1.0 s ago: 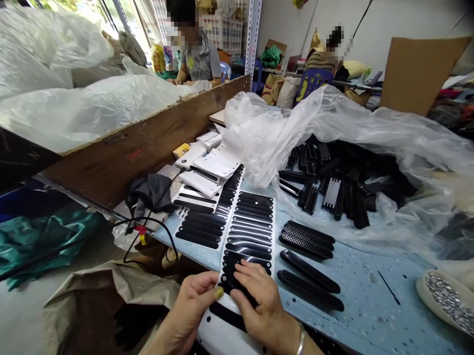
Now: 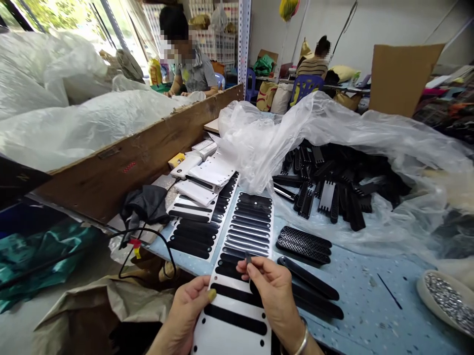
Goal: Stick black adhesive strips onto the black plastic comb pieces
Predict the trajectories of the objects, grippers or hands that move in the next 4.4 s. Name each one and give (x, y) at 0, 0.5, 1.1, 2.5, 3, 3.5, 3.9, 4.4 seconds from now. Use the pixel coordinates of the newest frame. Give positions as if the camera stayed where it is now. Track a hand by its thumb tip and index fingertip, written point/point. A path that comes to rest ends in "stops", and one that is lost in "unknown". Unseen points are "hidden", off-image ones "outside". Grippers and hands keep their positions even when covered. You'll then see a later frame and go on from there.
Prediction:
white backing sheet of black strips: (241, 268) (258, 247) (263, 230) stops
black adhesive strip: (250, 271) (308, 263) (317, 246) (310, 244) stops
left hand: (222, 289)/(224, 282) (236, 258)/(234, 241) (298, 245)/(291, 252) (284, 248)/(289, 247) stops
right hand: (246, 265)/(242, 263) (296, 264)/(291, 256) (315, 260)/(307, 252) (319, 258)/(313, 252) (316, 257)/(311, 253) stops

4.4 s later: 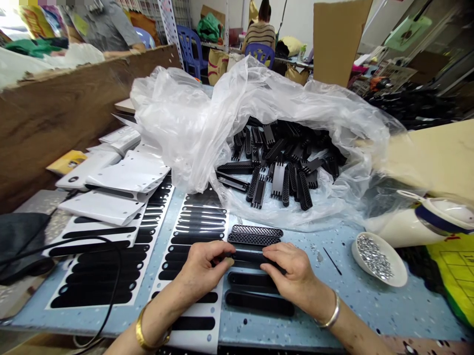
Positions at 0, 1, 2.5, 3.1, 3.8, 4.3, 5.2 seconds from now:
black adhesive strip: (251, 256) (252, 257) (262, 257) (259, 256) stops
black plastic comb piece: (251, 260) (252, 260) (261, 260) (258, 260) stops
right hand: (265, 261)/(259, 261) (264, 261)/(259, 257) (291, 255)/(284, 250) (275, 265)/(281, 256) (278, 257)/(282, 265) (292, 248)/(282, 251) (279, 250)/(280, 261)

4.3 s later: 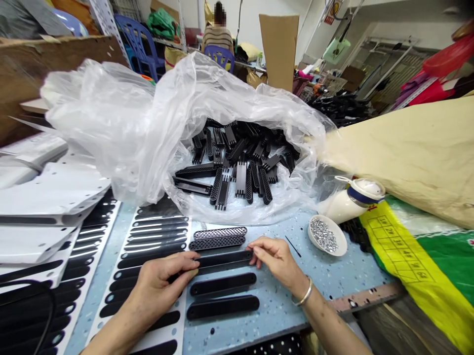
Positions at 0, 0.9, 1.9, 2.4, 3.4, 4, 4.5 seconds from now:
thin metal pick tool: (293, 247) (293, 247) (293, 247) (293, 247) (282, 254) (257, 259) (255, 259)
left hand: (195, 269)/(201, 267) (194, 268)/(201, 268) (193, 268)/(200, 269) (189, 271)/(195, 275) (239, 262)/(245, 257) (239, 263)/(246, 261) (240, 263)/(248, 261)
right hand: (253, 246)/(246, 251) (242, 251)/(244, 261) (245, 250)/(248, 256) (259, 241)/(252, 249) (287, 255)/(280, 252) (267, 260)/(257, 267) (261, 261)/(255, 268)

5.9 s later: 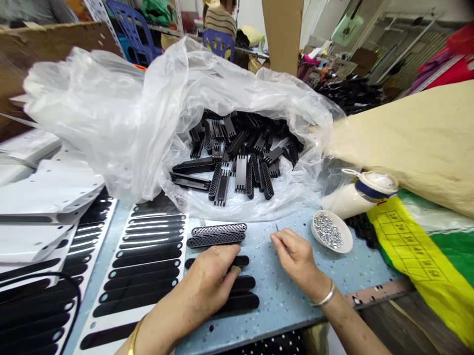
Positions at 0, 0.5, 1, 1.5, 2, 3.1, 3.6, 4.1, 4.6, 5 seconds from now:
white backing sheet of black strips: (144, 266) (144, 266) (135, 296) outside outside (121, 286) stops
black adhesive strip: (217, 261) (214, 275) stops
thin metal pick tool: (278, 231) (287, 230) stops
black adhesive strip: hidden (145, 300) (145, 300) (145, 300) (164, 341) (221, 264) (215, 264) (217, 258) (216, 253) (236, 241)
left hand: (235, 267)/(244, 254) (129, 304)/(130, 288) outside outside outside unknown
right hand: (275, 238)/(271, 248) (288, 261)/(280, 273) outside outside outside (200, 300)/(188, 289) (221, 288)/(211, 278) (233, 268)/(224, 262) (228, 267)/(221, 256) (239, 257)/(236, 253)

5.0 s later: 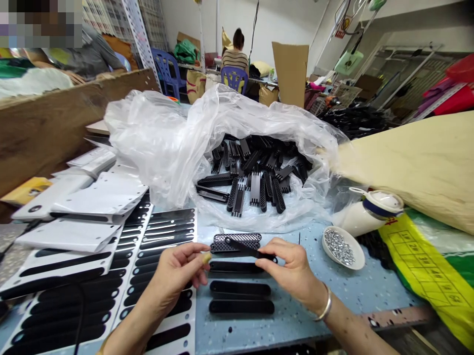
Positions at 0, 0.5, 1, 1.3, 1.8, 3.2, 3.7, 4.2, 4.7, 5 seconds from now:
black plastic comb piece: (237, 268) (239, 279) stops
black adhesive strip: (250, 250) (253, 266) (250, 253) (237, 258) (235, 259) (234, 259) (235, 259) (234, 258) (237, 257) (238, 256)
black plastic comb piece: (234, 247) (234, 247) (236, 261) stops
left hand: (212, 254)/(211, 256) (215, 268)/(219, 267) (215, 263)/(220, 257) (213, 266)/(221, 259) (214, 266)/(221, 261) (214, 264)/(219, 260) (214, 263)/(220, 259) (216, 262)/(220, 260) (218, 254)/(219, 264) (218, 254)/(218, 265)
right hand: (258, 259)/(255, 256) (262, 270)/(260, 268) (260, 257)/(258, 256) (255, 261)/(251, 259) (251, 260)/(247, 260) (251, 261)/(248, 261) (251, 261)/(247, 262) (250, 261)/(247, 262) (249, 260)/(248, 259) (251, 258)/(250, 255)

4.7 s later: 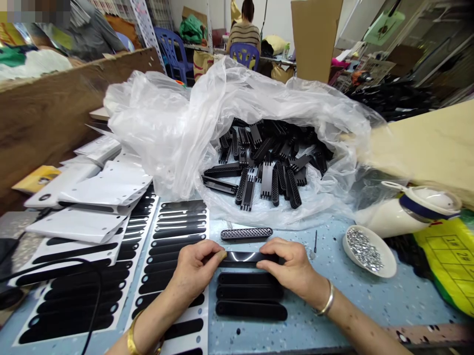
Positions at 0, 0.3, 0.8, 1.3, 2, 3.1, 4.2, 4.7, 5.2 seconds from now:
white backing sheet of black strips: (173, 266) (173, 266) (173, 266) (173, 266) (173, 266) (163, 343) (148, 251) stops
black adhesive strip: hidden hidden hidden hidden hidden outside (226, 277) (237, 253) (245, 235)
left hand: (225, 251)/(226, 262) (225, 251)/(225, 262) (226, 251)/(226, 261) (226, 251)/(226, 260) (225, 250)/(228, 255) outside (215, 276)/(211, 282) (221, 242)/(218, 247) (224, 240)/(225, 235)
right hand: (259, 259)/(258, 258) (261, 257)/(260, 254) (265, 256)/(262, 250) (266, 259)/(263, 250) (277, 245)/(274, 249) outside (227, 281)/(220, 273) (259, 255)/(247, 249) (258, 238)/(254, 237)

